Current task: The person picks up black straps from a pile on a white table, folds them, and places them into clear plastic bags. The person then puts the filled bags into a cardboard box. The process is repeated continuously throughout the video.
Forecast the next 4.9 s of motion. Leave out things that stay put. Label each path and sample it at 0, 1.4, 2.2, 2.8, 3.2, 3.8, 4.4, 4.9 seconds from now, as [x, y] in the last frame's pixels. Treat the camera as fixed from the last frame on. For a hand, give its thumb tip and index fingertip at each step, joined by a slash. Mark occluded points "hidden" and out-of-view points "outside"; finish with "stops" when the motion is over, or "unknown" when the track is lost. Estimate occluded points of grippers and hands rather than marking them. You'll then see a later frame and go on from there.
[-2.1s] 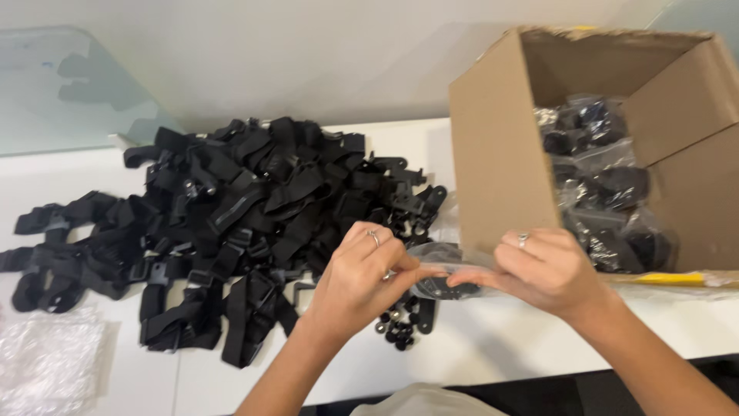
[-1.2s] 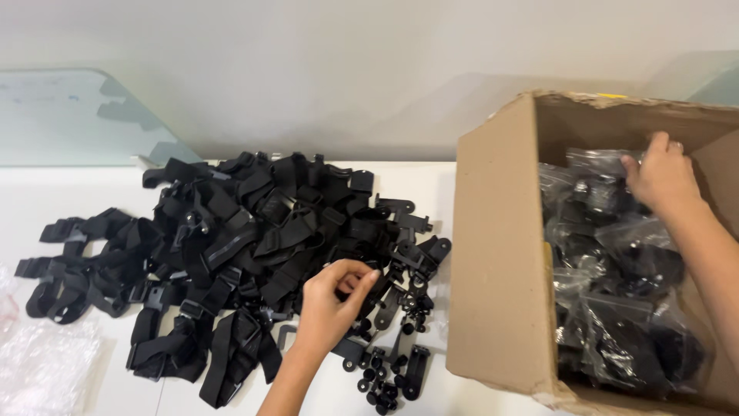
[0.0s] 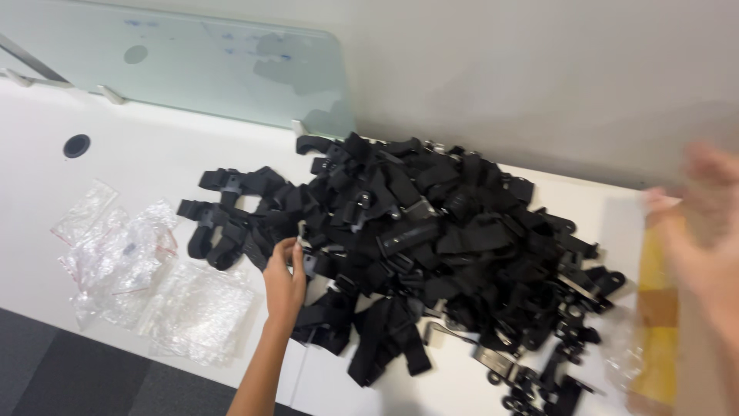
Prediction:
black head strap: [281, 220] [307, 232] [377, 357] [392, 374] [406, 379] [444, 379] [463, 391] [458, 389]
left hand: [297, 245]/[293, 240] [251, 209]/[263, 206] [374, 350]/[365, 310] [390, 371]/[375, 326] [406, 387]/[401, 356] [425, 414]/[439, 402] [449, 396]/[445, 367] [428, 384]/[422, 368]

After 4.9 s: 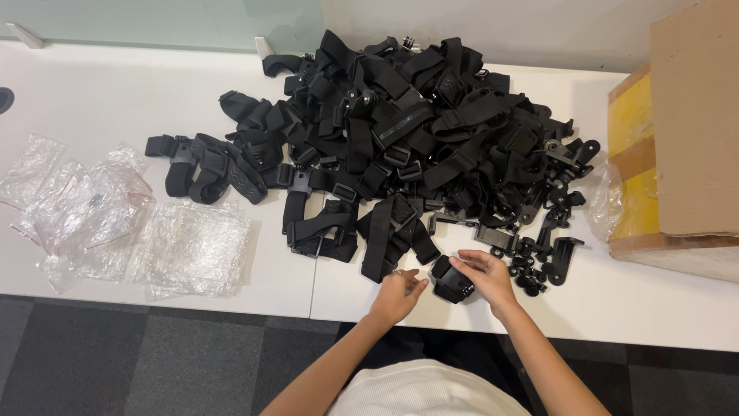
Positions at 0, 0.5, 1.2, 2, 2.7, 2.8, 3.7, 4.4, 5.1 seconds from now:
black head strap: [453, 280] [464, 287] [468, 283] [450, 278] [441, 289] stops
clear zip plastic bag: hidden hidden hidden hidden [196, 241] [196, 241] [292, 208] [388, 239] [417, 244]
left hand: [425, 282]/[417, 272] [375, 277]/[377, 270] [432, 283]/[430, 286] [434, 284]/[436, 281] [299, 256]/[284, 248] [261, 256]/[234, 245] [271, 227]/[274, 216] [341, 233]/[330, 219] [420, 245]/[414, 234]
right hand: [454, 260]/[459, 255] [448, 299]/[457, 251] [470, 302]/[482, 266] [461, 294]/[463, 282] [452, 249]/[453, 246] [442, 241]/[443, 238] [386, 242]/[394, 213] [422, 241]/[410, 231] [424, 248]/[424, 235]

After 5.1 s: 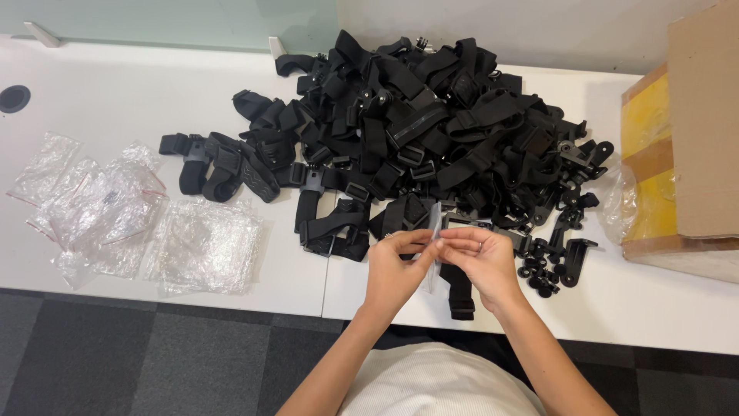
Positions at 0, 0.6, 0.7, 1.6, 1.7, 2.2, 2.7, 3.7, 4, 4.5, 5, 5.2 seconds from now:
black head strap: [460, 290] [460, 290] [460, 290] [465, 272] [465, 269] [461, 268] [463, 266] [468, 272] [461, 266] [493, 229] [455, 260] [449, 272]
clear zip plastic bag: [434, 243] [435, 245] [432, 243] [416, 253] [419, 255] [428, 260] [428, 257] [423, 261] [435, 265] [435, 257] [413, 244] [404, 240]
left hand: [438, 243]/[432, 232] [416, 243]/[418, 237] [413, 245]/[420, 236] [415, 248]/[414, 232] [417, 249]/[416, 234] [422, 247]/[421, 235] [421, 242]/[423, 234] [411, 248]/[418, 233] [410, 258]/[423, 237] [405, 265]/[426, 234] [414, 273]/[434, 231] [417, 278]/[438, 237]
right hand: [441, 246]/[441, 234] [456, 243]/[469, 244] [452, 252]/[463, 249] [466, 314]/[451, 280] [466, 309]/[453, 276] [467, 269]/[470, 264] [452, 264]/[478, 238] [475, 298]/[482, 289] [467, 289]/[472, 280] [489, 244]/[516, 241] [453, 278]/[460, 248] [446, 290]/[444, 257]

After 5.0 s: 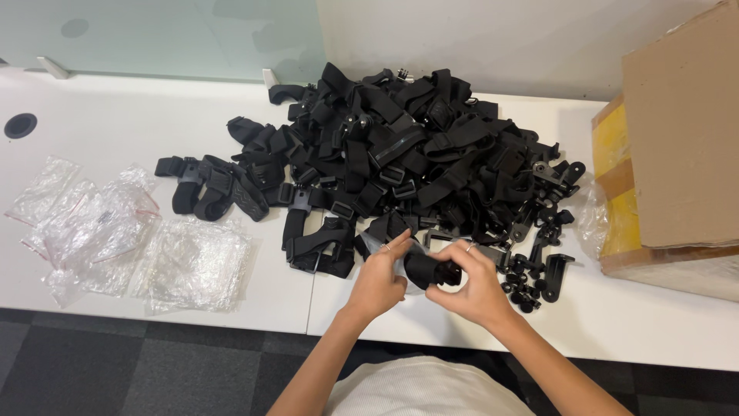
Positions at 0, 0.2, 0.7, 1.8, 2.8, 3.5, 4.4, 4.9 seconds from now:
black head strap: [428, 269] [424, 281] [412, 278] [431, 284] [465, 257] [468, 265] stops
clear zip plastic bag: [393, 257] [384, 252] [382, 261] [407, 270] [462, 255] [468, 265] stops
left hand: [394, 284]/[412, 244] [396, 288]/[416, 249] [387, 286]/[402, 252] [423, 290]/[437, 258] [457, 267]/[450, 238] [447, 274]/[445, 268] [432, 262]/[428, 259] [439, 260]/[436, 257]
right hand: [429, 287]/[435, 259] [424, 299]/[422, 268] [411, 295]/[416, 259] [433, 283]/[434, 265] [485, 284]/[495, 275] [501, 274]/[491, 264] [496, 261]/[497, 257] [490, 257]/[491, 253]

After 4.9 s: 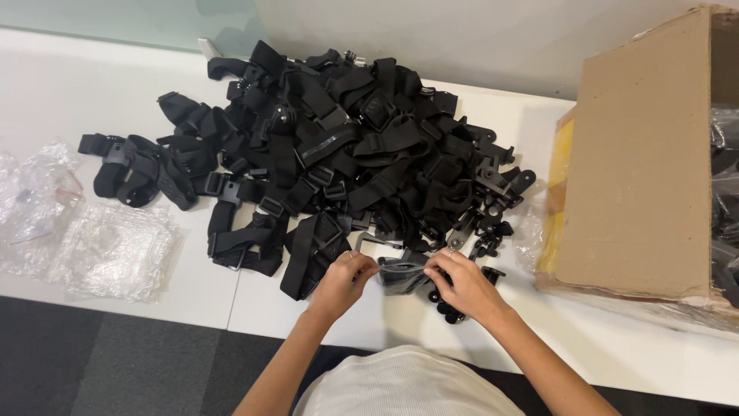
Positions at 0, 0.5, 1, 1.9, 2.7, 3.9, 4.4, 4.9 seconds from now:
black head strap: [403, 275] [402, 275] [402, 279] [416, 264] [580, 258] [732, 172] [718, 146] hidden
clear zip plastic bag: [403, 275] [402, 275] [402, 279] [416, 264] [581, 253] [732, 168] [718, 141] hidden
left hand: [376, 270]/[374, 267] [381, 273]/[376, 268] [386, 275]/[382, 270] [415, 263]/[411, 261] [572, 226]/[550, 219] [413, 195]/[401, 210] [403, 207]/[391, 219] [318, 221]/[316, 213]
right hand: [426, 271]/[429, 266] [424, 271]/[427, 266] [416, 272]/[418, 266] [426, 263]/[428, 258] [602, 243]/[639, 229] outside [701, 170]/outside [663, 134]/[701, 74]

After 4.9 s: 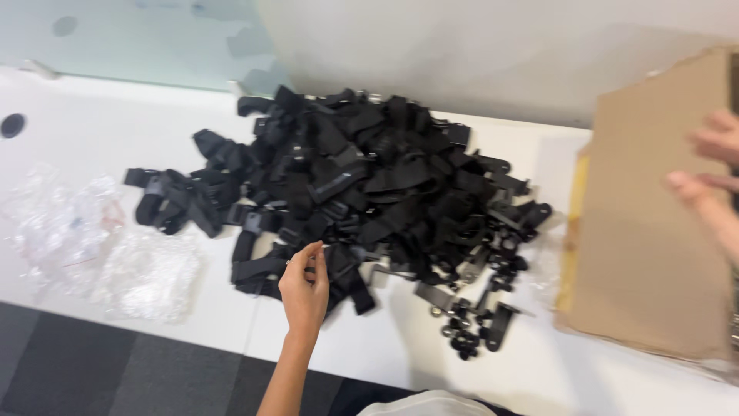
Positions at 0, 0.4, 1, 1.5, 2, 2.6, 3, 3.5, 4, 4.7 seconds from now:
clear zip plastic bag: hidden [140, 269] [140, 269] [151, 271] [155, 266] [337, 272] [393, 288] [397, 310] [421, 316] [381, 300]
left hand: [320, 253]/[319, 245] [228, 272]/[223, 264] [200, 286]/[188, 280] [194, 290]/[194, 280] [180, 261]/[198, 253] [300, 253]/[287, 235] [407, 287]/[401, 275] [367, 291]/[366, 286] [341, 276]/[336, 271] [174, 207]/[157, 205]
right hand: [669, 184]/[708, 124] [367, 244]/[368, 213] [333, 266]/[336, 238] [331, 275]/[333, 246] [318, 274]/[326, 244] [402, 271]/[393, 266] [414, 290]/[413, 282] [441, 299]/[443, 294] [462, 304]/[449, 294] [324, 213]/[324, 201]

